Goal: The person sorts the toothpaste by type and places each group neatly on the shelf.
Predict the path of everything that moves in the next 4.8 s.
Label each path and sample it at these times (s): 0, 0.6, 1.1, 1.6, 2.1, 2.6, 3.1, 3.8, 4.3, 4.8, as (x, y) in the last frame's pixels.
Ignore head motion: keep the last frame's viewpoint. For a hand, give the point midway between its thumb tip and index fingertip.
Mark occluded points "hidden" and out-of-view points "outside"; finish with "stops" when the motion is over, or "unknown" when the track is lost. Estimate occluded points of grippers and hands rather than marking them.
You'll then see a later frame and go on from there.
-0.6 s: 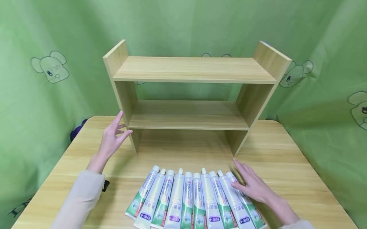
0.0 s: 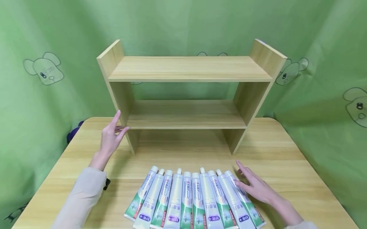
green and white toothpaste tube: (244, 198) (244, 198) (244, 198) (244, 198) (247, 198) (249, 199) (248, 195) (242, 180) (236, 166) (238, 149)
right hand: (244, 170) (246, 179) (247, 187) (247, 188) (247, 187) (247, 186) (249, 183) (249, 174) (248, 166) (248, 153)

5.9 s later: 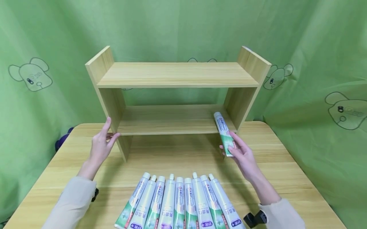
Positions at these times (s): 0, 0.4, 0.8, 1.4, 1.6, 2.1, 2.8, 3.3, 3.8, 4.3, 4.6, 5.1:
green and white toothpaste tube: (225, 134) (224, 133) (223, 131) (224, 125) (224, 123) (223, 120) (221, 118) stops
right hand: (236, 138) (234, 142) (233, 140) (235, 136) (236, 134) (236, 132) (235, 130) (234, 129) (235, 129) (238, 139) (236, 147) (232, 160)

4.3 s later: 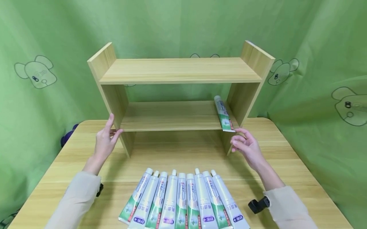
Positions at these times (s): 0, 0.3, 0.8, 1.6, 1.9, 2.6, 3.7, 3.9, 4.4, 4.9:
white toothpaste tube with purple label: (229, 202) (229, 202) (229, 202) (229, 202) (229, 202) (229, 202) (230, 202) (230, 202) (238, 192) (237, 183)
right hand: (241, 136) (239, 144) (235, 157) (236, 171) (235, 175) (231, 183) (231, 184) (232, 183) (237, 177) (237, 171)

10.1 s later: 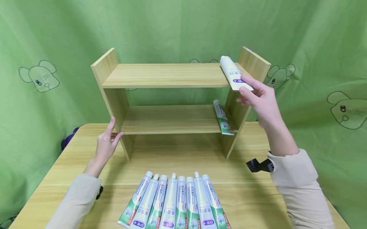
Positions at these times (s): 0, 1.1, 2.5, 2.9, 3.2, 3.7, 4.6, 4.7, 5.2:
right hand: (248, 82) (250, 77) (240, 120) (235, 134) (230, 146) (223, 161) (221, 178) (221, 178) (221, 184)

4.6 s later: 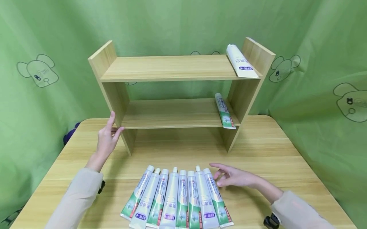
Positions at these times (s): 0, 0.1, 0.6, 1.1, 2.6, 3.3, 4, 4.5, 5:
green and white toothpaste tube: (217, 197) (217, 197) (217, 197) (217, 197) (217, 193) (217, 175) (213, 163) (214, 152) (216, 143)
right hand: (223, 173) (223, 173) (223, 179) (224, 180) (222, 188) (224, 169) (222, 158) (224, 149) (227, 141)

